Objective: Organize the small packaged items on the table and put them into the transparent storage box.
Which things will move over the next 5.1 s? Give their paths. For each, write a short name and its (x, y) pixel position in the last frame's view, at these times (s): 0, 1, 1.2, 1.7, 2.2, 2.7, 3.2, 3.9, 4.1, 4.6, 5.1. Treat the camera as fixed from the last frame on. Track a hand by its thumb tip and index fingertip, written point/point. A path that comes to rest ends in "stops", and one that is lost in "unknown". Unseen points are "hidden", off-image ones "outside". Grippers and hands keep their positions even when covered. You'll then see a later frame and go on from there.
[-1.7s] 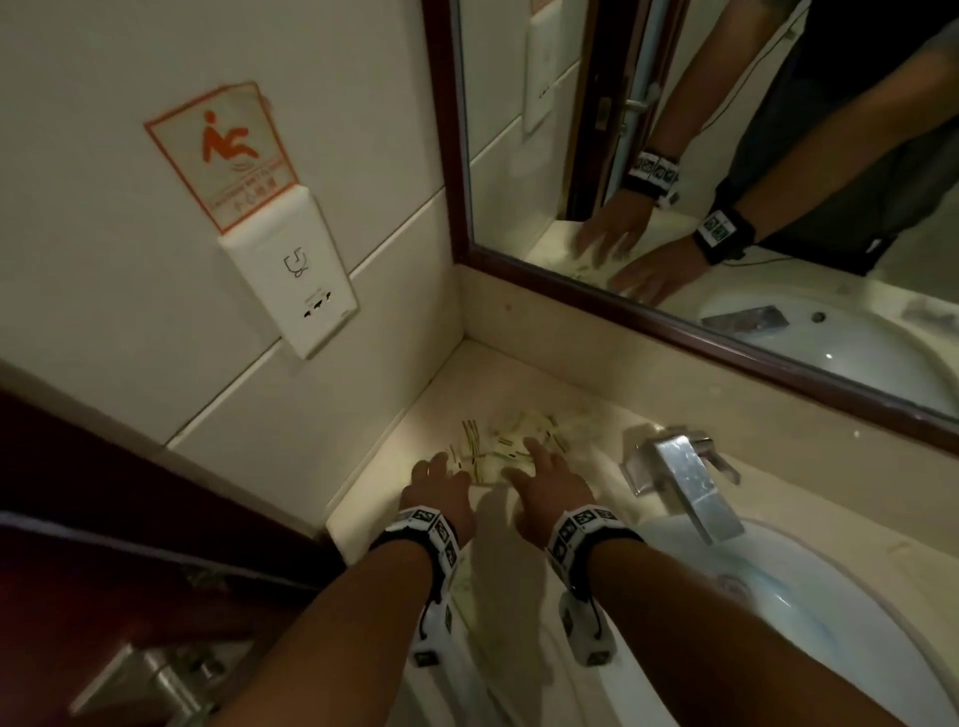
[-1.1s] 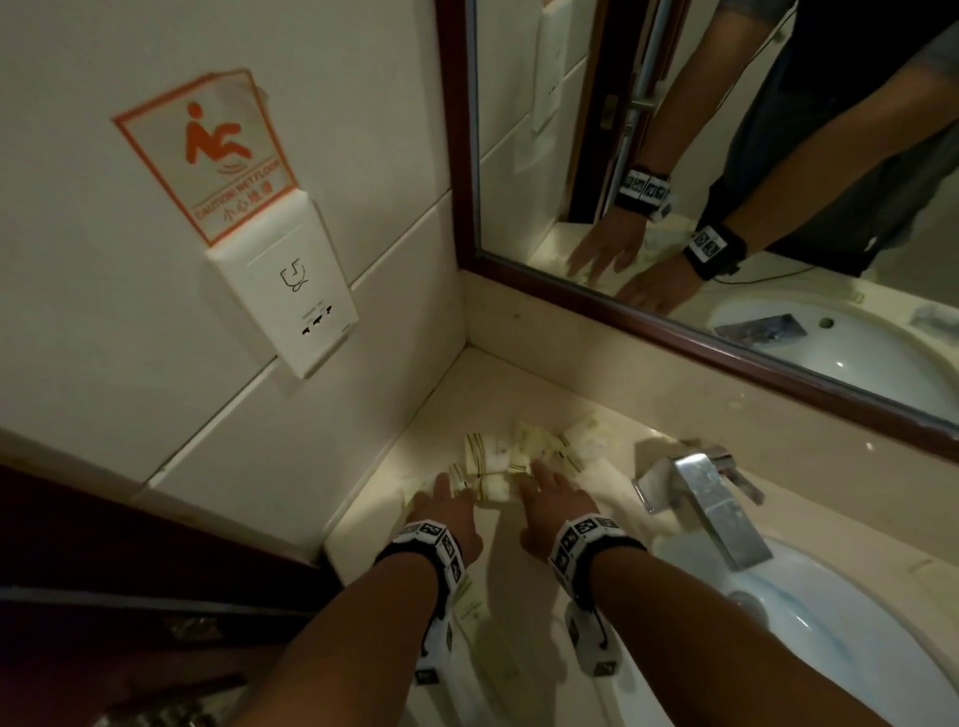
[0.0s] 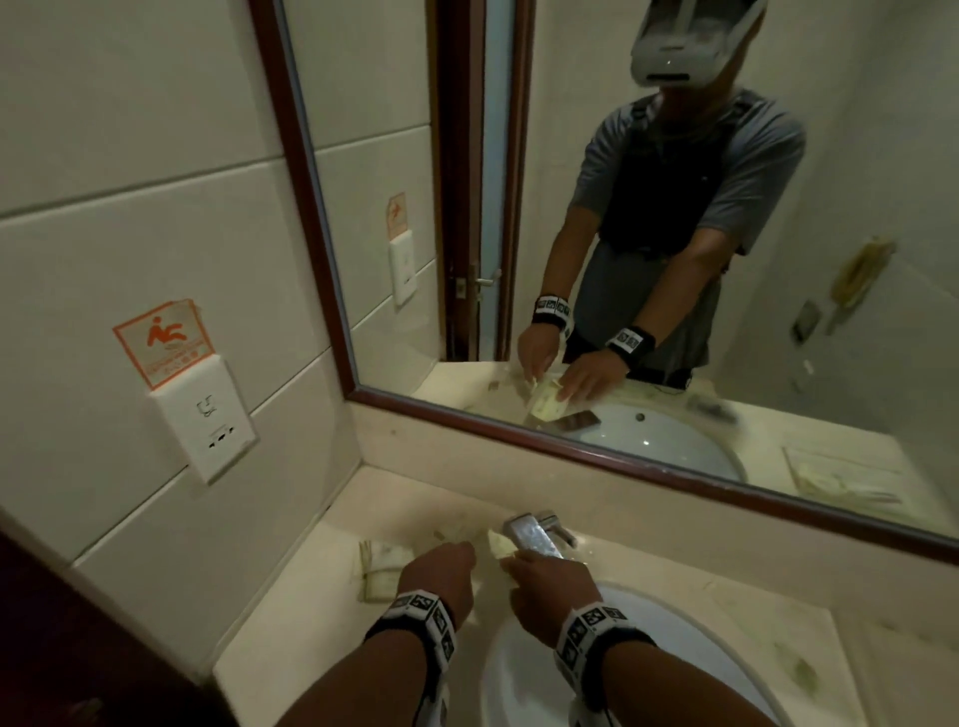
pale yellow striped sachet: (433, 580) (634, 659) (654, 678) outside outside outside outside outside outside outside outside
pale yellow striped sachet: (501, 546) (673, 675) (691, 704) outside outside outside outside outside outside outside outside
left hand: (466, 566)/(473, 552) (635, 654)/(626, 641) (651, 664)/(644, 648) outside/(728, 708) outside outside outside outside outside outside outside
right hand: (518, 582)/(501, 569) (695, 676)/(684, 654) (714, 703)/(701, 677) outside outside outside outside outside outside outside outside

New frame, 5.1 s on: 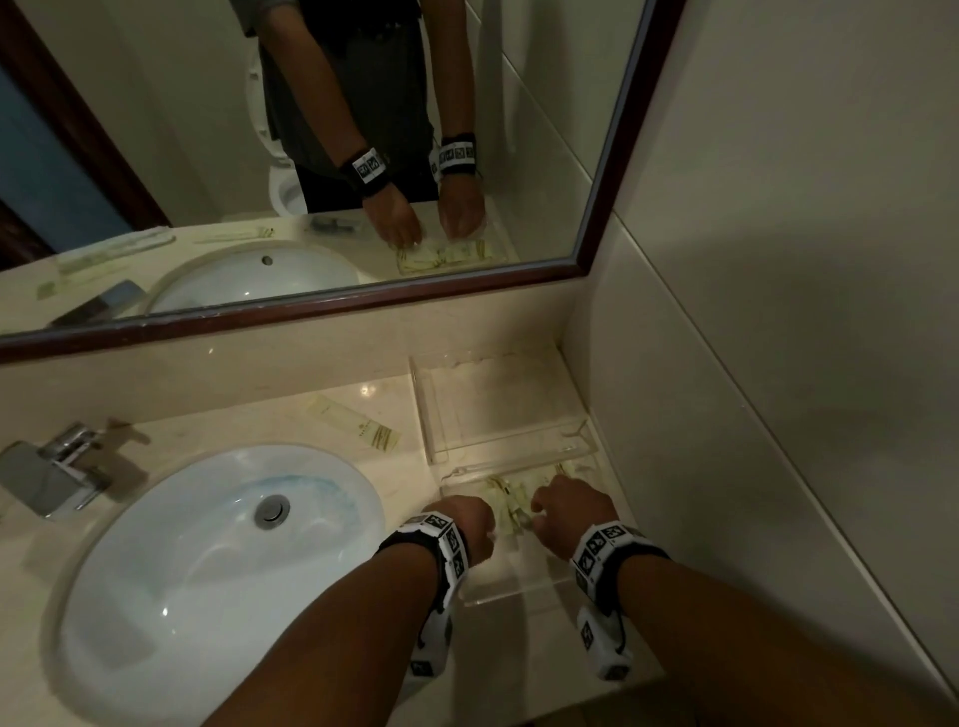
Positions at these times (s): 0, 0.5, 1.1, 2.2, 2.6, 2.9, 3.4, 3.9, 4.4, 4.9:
pale yellow striped sachet: (482, 495) (483, 490) (485, 470) (498, 463) (505, 467) (505, 463) (526, 460) (491, 461) stops
pale yellow striped sachet: (533, 486) (557, 481) (557, 481) (557, 481) (557, 481) (557, 481) (560, 481) (563, 482) (558, 474) (557, 476)
left hand: (485, 540)/(480, 534) (485, 539)/(489, 540) (485, 520)/(479, 491) (472, 517)/(475, 486) (477, 520)/(485, 487) (484, 505)/(484, 474) (510, 499)/(503, 479) (528, 519)/(537, 495) (527, 513)/(534, 486) (522, 530)/(536, 489)
right hand: (537, 511)/(537, 504) (546, 538)/(549, 545) (501, 525)/(491, 504) (514, 510)/(500, 503) (525, 507)/(515, 506) (516, 507)/(510, 505) (550, 486)/(557, 496) (550, 526)/(557, 536) (558, 490)/(562, 497) (551, 513)/(545, 494)

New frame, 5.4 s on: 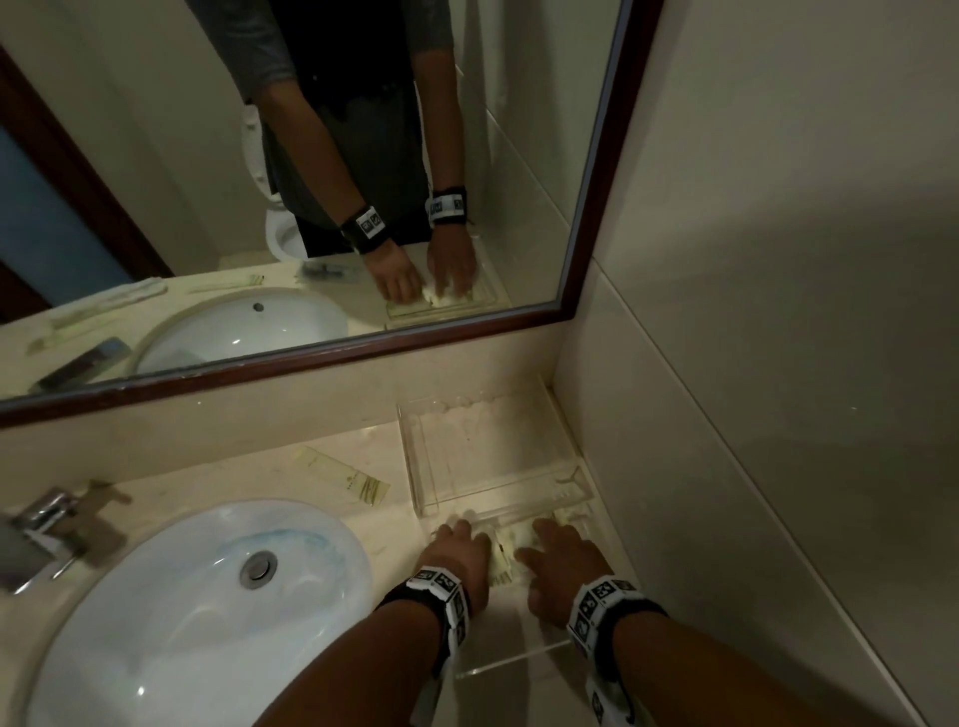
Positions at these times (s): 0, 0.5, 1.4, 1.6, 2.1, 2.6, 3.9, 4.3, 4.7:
left hand: (474, 581)/(476, 540) (487, 600)/(495, 556) (429, 540)/(419, 511) (374, 518)/(368, 492) (245, 584)/(222, 608) outside outside outside outside
right hand: (535, 592)/(517, 549) (537, 612)/(513, 553) (459, 556)/(447, 494) (418, 540)/(404, 483) (334, 568)/(316, 506) (159, 711)/(155, 623) outside outside outside

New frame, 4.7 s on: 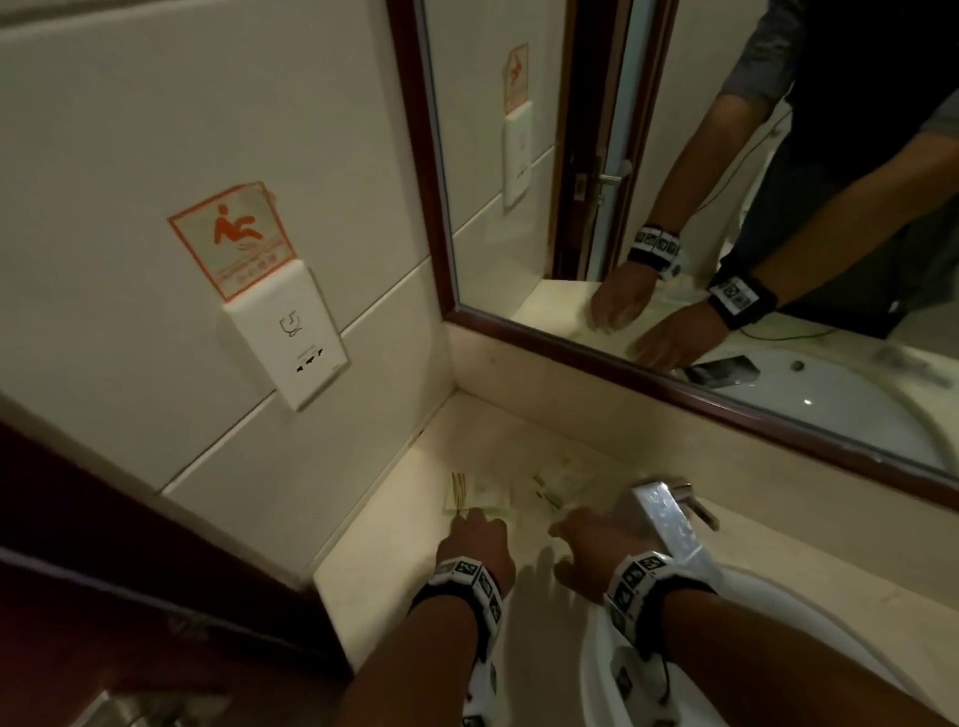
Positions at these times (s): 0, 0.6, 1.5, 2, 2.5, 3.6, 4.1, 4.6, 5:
pale green and white sachet: (498, 517) (492, 518) (516, 560) (531, 587) hidden hidden outside outside outside
pale green and white sachet: (479, 493) (490, 488) (525, 547) (548, 586) hidden hidden outside outside outside
left hand: (502, 550)/(495, 537) (493, 529)/(479, 483) (495, 534)/(496, 527) (524, 570)/(516, 541) unknown
right hand: (554, 560)/(547, 523) (494, 541)/(488, 493) (526, 544)/(520, 532) (561, 575)/(553, 559) unknown

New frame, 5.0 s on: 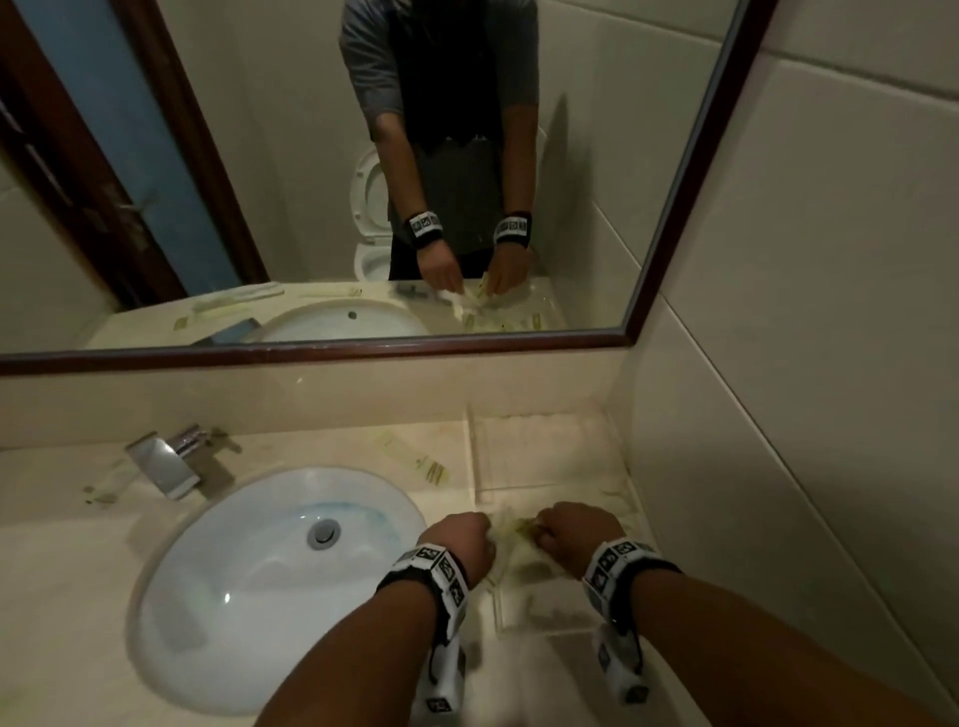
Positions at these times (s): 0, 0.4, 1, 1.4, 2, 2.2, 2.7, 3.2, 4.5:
pale green and white sachet: (501, 544) (521, 541) (539, 543) (542, 545) (541, 543) (546, 543) (543, 540) (543, 540) hidden
pale green and white sachet: (529, 537) (562, 535) (570, 535) (568, 532) (572, 536) (574, 534) (580, 528) (580, 528) hidden
left hand: (489, 537)/(483, 536) (502, 522)/(493, 532) (519, 523)/(518, 522) (518, 536)/(519, 526) (520, 553)/(522, 535) (525, 551)/(533, 532) (527, 542)/(532, 532) (525, 544)/(524, 526) (395, 572)/(388, 547)
right hand: (530, 528)/(540, 530) (574, 519)/(572, 515) (594, 526)/(589, 520) (591, 535)/(584, 519) (583, 553)/(583, 537) (585, 555)/(583, 535) (589, 579)/(567, 540) (577, 577)/(558, 533) (462, 565)/(441, 508)

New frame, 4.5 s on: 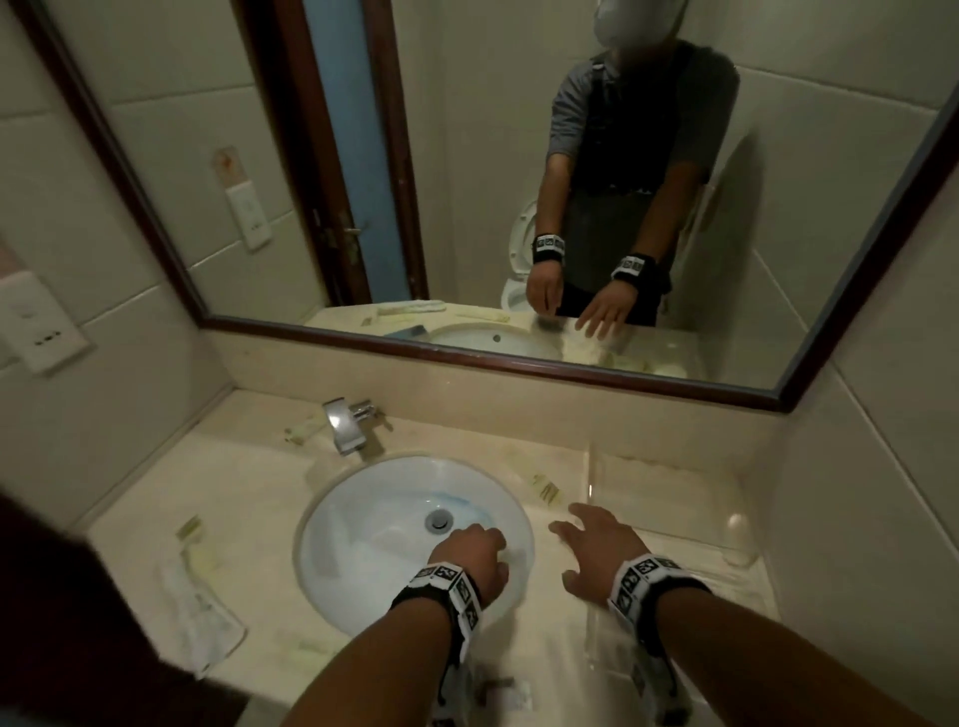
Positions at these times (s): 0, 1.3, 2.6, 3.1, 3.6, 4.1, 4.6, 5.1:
small cream toiletry packet: (307, 429) (307, 429) hidden hidden hidden (330, 502) (368, 522) (395, 554)
left hand: (505, 558)/(501, 536) (262, 510)/(263, 499) unknown
right hand: (565, 575)/(553, 518) (307, 516)/(302, 470) unknown

